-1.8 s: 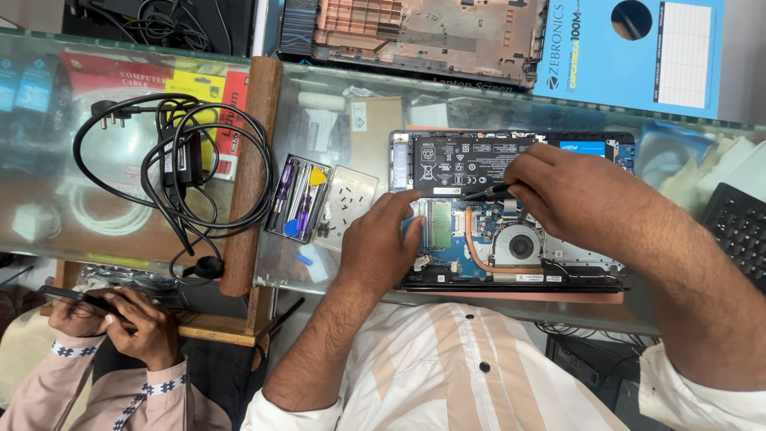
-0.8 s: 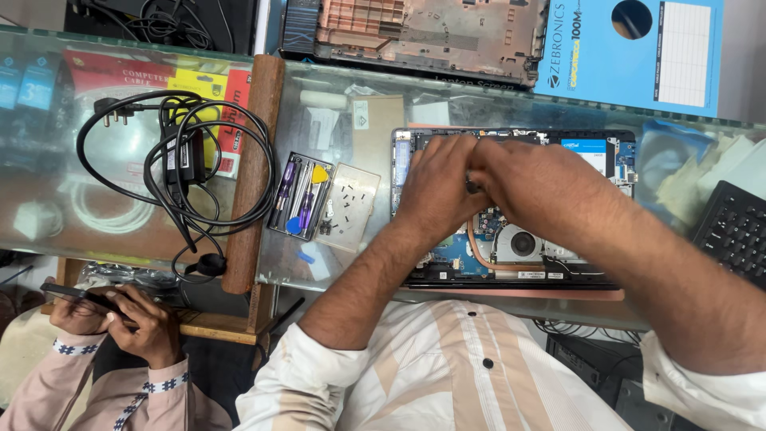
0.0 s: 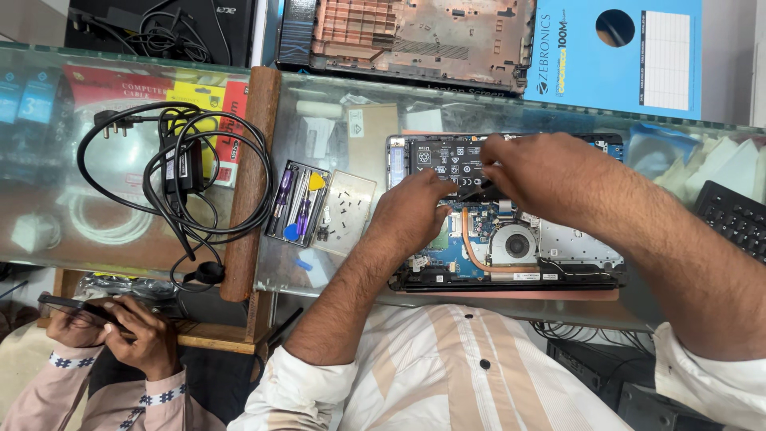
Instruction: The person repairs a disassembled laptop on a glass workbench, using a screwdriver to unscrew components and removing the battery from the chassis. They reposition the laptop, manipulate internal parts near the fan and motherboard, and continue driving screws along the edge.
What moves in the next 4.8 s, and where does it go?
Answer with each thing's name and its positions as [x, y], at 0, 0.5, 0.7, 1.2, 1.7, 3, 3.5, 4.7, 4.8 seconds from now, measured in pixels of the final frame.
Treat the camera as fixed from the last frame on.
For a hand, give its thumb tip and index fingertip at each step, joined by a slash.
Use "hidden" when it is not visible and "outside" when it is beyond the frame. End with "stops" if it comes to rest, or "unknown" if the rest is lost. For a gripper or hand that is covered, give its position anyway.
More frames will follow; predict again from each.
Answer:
black screwdriver with red cap: [476, 192] [475, 189] [478, 184] [479, 185] [513, 178] [648, 195] stops
left hand: [446, 212]/[453, 188] [446, 204]/[457, 196] [449, 205]/[455, 194] [449, 207]/[454, 194] [468, 213]/[461, 192] [417, 241]/[405, 228] [473, 232]/[463, 220] [580, 217]/[595, 204] [585, 216]/[596, 204]
right hand: [496, 179]/[501, 164] [493, 182]/[503, 159] [488, 189]/[480, 168] [488, 187]/[475, 170] [520, 181]/[526, 155] [663, 204]/[651, 185] [651, 201]/[653, 173] [693, 208]/[665, 192] [698, 206]/[669, 187]

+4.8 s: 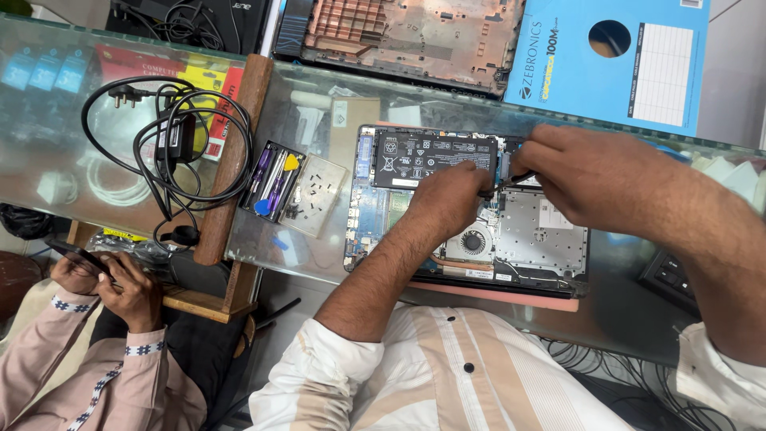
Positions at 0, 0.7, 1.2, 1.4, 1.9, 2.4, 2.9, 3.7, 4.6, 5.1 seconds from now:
black screwdriver with red cap: [517, 180] [633, 153] [614, 179] [574, 227] [552, 221] [546, 226] [546, 227] [548, 222] [548, 223] [502, 229]
left hand: [472, 200]/[487, 190] [326, 181]/[324, 177] [334, 182]/[326, 168] [377, 174]/[367, 153] [388, 168]/[378, 143] [386, 177]/[374, 155] [388, 177]/[377, 156] [382, 176]/[379, 157] [394, 166]/[372, 154] [424, 195]/[422, 176]
right hand: [548, 187]/[524, 167] [632, 152]/[647, 147] [627, 136]/[621, 144] [538, 176]/[521, 175] [520, 172]/[503, 164] [519, 176]/[501, 167] [518, 179]/[501, 168] [526, 171]/[501, 165] [528, 171]/[502, 165] [477, 182]/[453, 176]

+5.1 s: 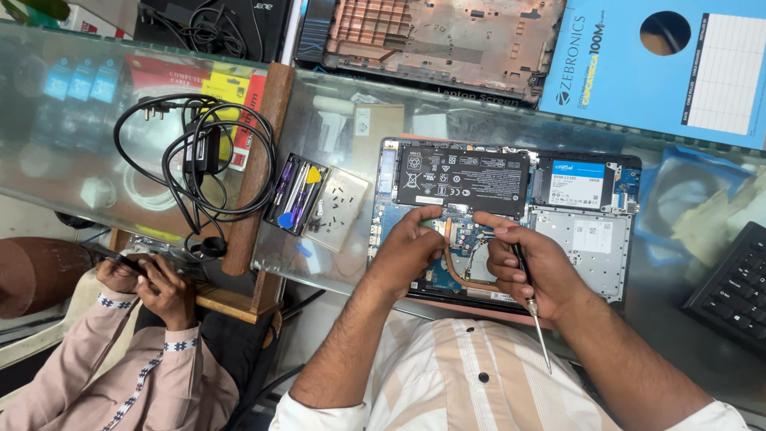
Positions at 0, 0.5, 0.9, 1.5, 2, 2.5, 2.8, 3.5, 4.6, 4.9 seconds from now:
black screwdriver with red cap: [527, 285] [527, 278] [520, 279] [520, 183] [508, 173] [504, 174] [504, 174] [575, 190] [739, 297] [727, 298]
black laptop battery: [462, 178] [463, 178] [464, 180] [462, 181] [459, 179] [456, 184] [457, 187] [465, 214] [455, 47] [454, 52]
left hand: [444, 241]/[442, 215] [444, 233]/[439, 211] [444, 230]/[441, 214] [443, 233]/[441, 216] [440, 232]/[439, 215] [432, 228]/[430, 217] [430, 225]/[431, 221] [429, 230]/[430, 233] [469, 13]/[470, 34] [447, 34]/[442, 56]
right hand: [501, 233]/[475, 220] [505, 228]/[479, 218] [503, 227]/[479, 219] [493, 230]/[517, 149] [493, 228]/[501, 151] [486, 238]/[505, 163] [491, 240]/[503, 166] [528, 217]/[545, 177] [713, 242]/[715, 228] [697, 251]/[713, 229]

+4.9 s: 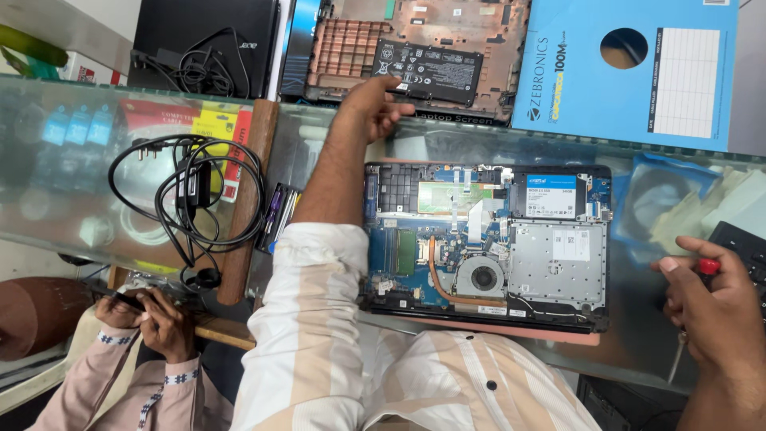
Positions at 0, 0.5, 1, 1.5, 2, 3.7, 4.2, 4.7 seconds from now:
black screwdriver with red cap: [697, 293] [652, 291] [620, 270] [592, 252] [575, 234] hidden hidden hidden
opened laptop with exposed motherboard: [485, 245] [485, 245] [485, 245] [469, 243] [466, 237] [436, 242] [423, 244] [433, 240]
left hand: [412, 61]/[409, 81] [347, 241]/[335, 225] [355, 297]/[344, 277] [356, 271]/[344, 243] [346, 254]/[324, 208] [352, 308]/[319, 251] [339, 304]/[320, 261] [353, 294]/[352, 273]
right hand: [664, 249]/[678, 227] [618, 272]/[627, 246] [595, 260]/[591, 240] [584, 250]/[593, 230] [568, 229]/[580, 217] unknown

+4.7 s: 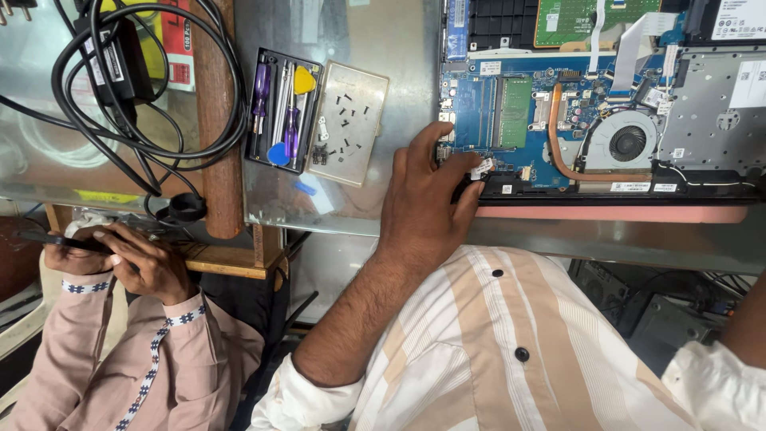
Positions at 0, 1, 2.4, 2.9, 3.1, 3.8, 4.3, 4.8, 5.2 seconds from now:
left hand: [475, 194]/[474, 161] [481, 184]/[485, 154] [474, 187]/[482, 163] [468, 201]/[482, 177] [477, 193]/[482, 168] [481, 189]/[477, 161] [490, 203]/[476, 163] stops

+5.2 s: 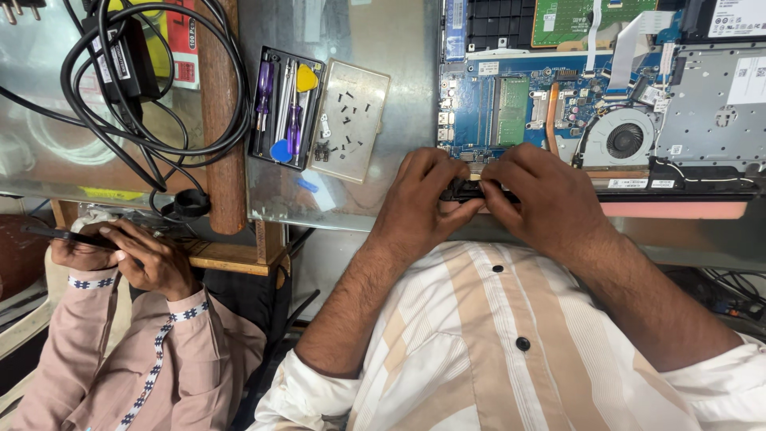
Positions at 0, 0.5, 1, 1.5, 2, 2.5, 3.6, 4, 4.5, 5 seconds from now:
small metal hinge bracket: [476, 177] [476, 176] [478, 181] [480, 186] [483, 189] [474, 171] [485, 200] [473, 240] hidden hidden
left hand: [475, 206]/[463, 167] [470, 206]/[464, 170] [464, 192]/[470, 181] [457, 203]/[457, 176] [451, 209]/[454, 190] [450, 209]/[450, 181] [446, 221]/[458, 193] [446, 208]/[433, 181] [464, 216]/[435, 170] [482, 217]/[457, 170]
right hand: [484, 193]/[490, 175] [487, 197]/[489, 181] [487, 194]/[488, 177] [495, 203]/[494, 189] [484, 199]/[484, 174] [474, 180]/[478, 165] [483, 216]/[489, 190] [480, 250]/[477, 233] [540, 243]/[545, 221] outside

